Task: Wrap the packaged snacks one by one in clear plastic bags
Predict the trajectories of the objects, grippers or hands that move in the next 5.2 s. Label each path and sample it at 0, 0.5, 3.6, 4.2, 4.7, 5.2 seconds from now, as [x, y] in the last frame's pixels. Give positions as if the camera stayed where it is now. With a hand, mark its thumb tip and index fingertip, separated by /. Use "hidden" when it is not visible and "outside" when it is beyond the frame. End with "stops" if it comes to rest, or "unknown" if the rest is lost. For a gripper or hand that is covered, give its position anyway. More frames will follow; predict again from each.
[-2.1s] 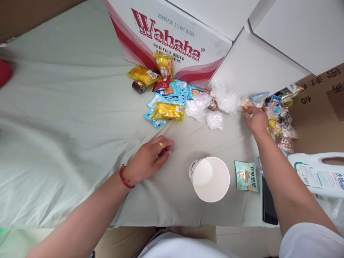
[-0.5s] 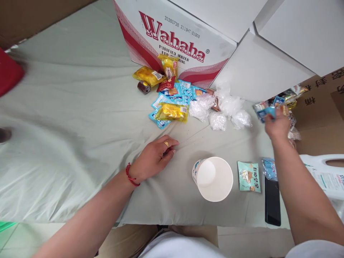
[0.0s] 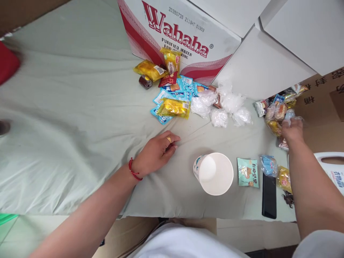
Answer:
white paper cup with blue print: [213, 173] [213, 173] [213, 173] [229, 150] [272, 121] [309, 97]
blue snack in clear wrap: [269, 166] [276, 165] hidden [298, 104] stops
right hand: [287, 124]/[287, 123] [269, 160]/[273, 154] [259, 132]/[255, 128] [233, 169]/[231, 164] unknown

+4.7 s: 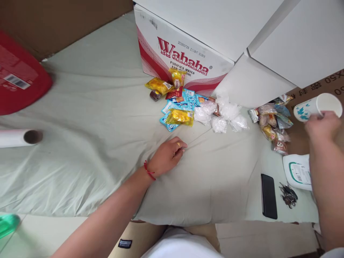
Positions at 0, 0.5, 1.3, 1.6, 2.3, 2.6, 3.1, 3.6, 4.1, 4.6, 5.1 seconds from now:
white paper cup with blue print: [266, 126] [294, 105] stops
clear plastic sheet: [203, 115] [203, 115] [203, 115] [206, 115] [197, 122] [192, 127] [196, 133] [212, 128] [193, 172] [194, 130] [180, 131]
left hand: [183, 149]/[187, 150] [188, 150]/[192, 150] [164, 115]/[166, 113] [165, 113]/[167, 112] [190, 126]/[188, 126] [193, 133]/[191, 122] [189, 127]/[183, 134] [193, 140]/[188, 136] [237, 95]/[226, 91] [189, 140]/[180, 128] [181, 128]/[174, 135]

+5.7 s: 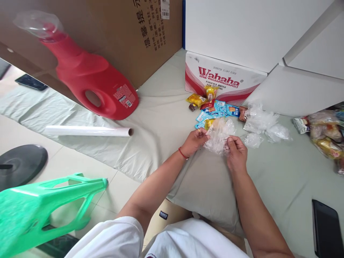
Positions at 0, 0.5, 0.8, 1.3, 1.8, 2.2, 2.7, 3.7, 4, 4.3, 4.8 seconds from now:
left hand: [212, 138]/[207, 137] [209, 136]/[205, 135] [214, 138]/[208, 136] [208, 129]/[202, 131] [213, 143]/[210, 135] [216, 145]/[212, 140] [215, 142]/[211, 144] [219, 149]/[217, 143] [208, 133]/[206, 136] [204, 127]/[201, 132] [201, 126]/[198, 130]
right hand: [229, 138]/[227, 139] [229, 138]/[230, 137] [229, 137]/[230, 137] [208, 152]/[210, 145] [221, 142]/[220, 143] [219, 140]/[219, 141] [224, 144]/[224, 143] [221, 146]/[225, 148] [227, 147]/[232, 149] [233, 154]/[236, 156] [231, 149]/[236, 148]

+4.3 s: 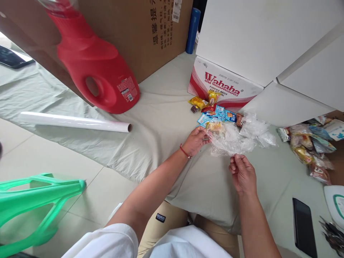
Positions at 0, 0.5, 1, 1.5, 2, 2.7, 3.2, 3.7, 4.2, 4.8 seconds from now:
clear plastic sheet: [227, 141] [226, 141] [226, 152] [224, 162] [222, 176] [214, 173] [208, 162] [212, 164] [206, 170] [214, 176]
left hand: [211, 129]/[205, 133] [208, 127]/[202, 131] [200, 126]/[195, 126] [223, 188]/[225, 167] [198, 175]/[201, 176] [180, 177]/[183, 185] [190, 161]/[189, 172] [187, 154]/[187, 163] [173, 160]/[170, 160] [201, 164]/[200, 150]
right hand: [236, 155]/[236, 158] [233, 151]/[236, 150] [248, 163]/[249, 164] [248, 166]/[248, 167] [256, 188]/[255, 183] [233, 162]/[233, 164] [229, 164]/[229, 165] [239, 171]/[239, 168] [239, 168]/[237, 167] [247, 173]/[246, 168]

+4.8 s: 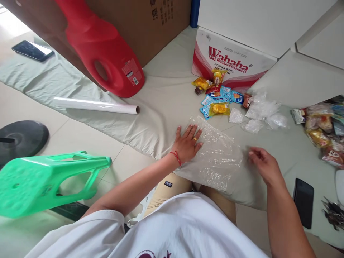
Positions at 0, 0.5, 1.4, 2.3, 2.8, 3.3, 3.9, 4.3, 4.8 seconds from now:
yellow packaged cake: [219, 109] [219, 109] [219, 109] [220, 102] [216, 137] [208, 149] [204, 152] stops
small crumpled clear plastic ball: [253, 126] [253, 126] [253, 126] [253, 126] [253, 126] [253, 126] [253, 126] [277, 130] hidden
small clear plastic wad: [236, 115] [236, 115] [236, 115] [236, 115] [236, 115] [236, 115] [236, 115] [236, 115] [264, 111]
bunch of crumpled clear plastic: [264, 111] [264, 111] [264, 111] [264, 111] [264, 111] [264, 111] [264, 111] [264, 111] [279, 110]
left hand: [202, 142]/[202, 131] [202, 143]/[202, 131] [201, 143]/[199, 129] [202, 143]/[199, 128] [200, 141]/[199, 129] [196, 138]/[197, 127] [197, 148]/[200, 138] stops
right hand: [247, 151]/[247, 148] [223, 139]/[228, 138] [220, 127]/[222, 125] [221, 108]/[221, 99] [219, 144]/[219, 132] [211, 155]/[209, 145] [214, 155]/[213, 144] [261, 126]/[295, 127] [260, 113]/[271, 105]

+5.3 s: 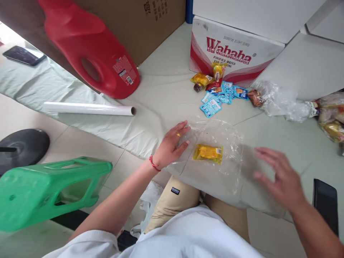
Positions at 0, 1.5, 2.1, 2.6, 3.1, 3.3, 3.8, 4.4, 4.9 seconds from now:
clear plastic sheet: [212, 155] [204, 141] [216, 140] [217, 145] [208, 149] [208, 150] [204, 152] [220, 154] [211, 152]
left hand: [188, 141]/[192, 128] [212, 200]/[222, 202] [202, 155]/[216, 152] [202, 152]/[215, 150] [197, 152]/[210, 150] [187, 150]/[194, 153] [192, 151]/[188, 145] [205, 157]/[209, 153] [205, 157]/[209, 153]
right hand: [253, 171]/[255, 151] [225, 141]/[223, 142] [239, 131]/[235, 131] [217, 128]/[220, 126] [216, 149]/[201, 143] [218, 162]/[197, 156] [210, 167]/[200, 155] [233, 151]/[229, 143] [217, 150]/[220, 153]

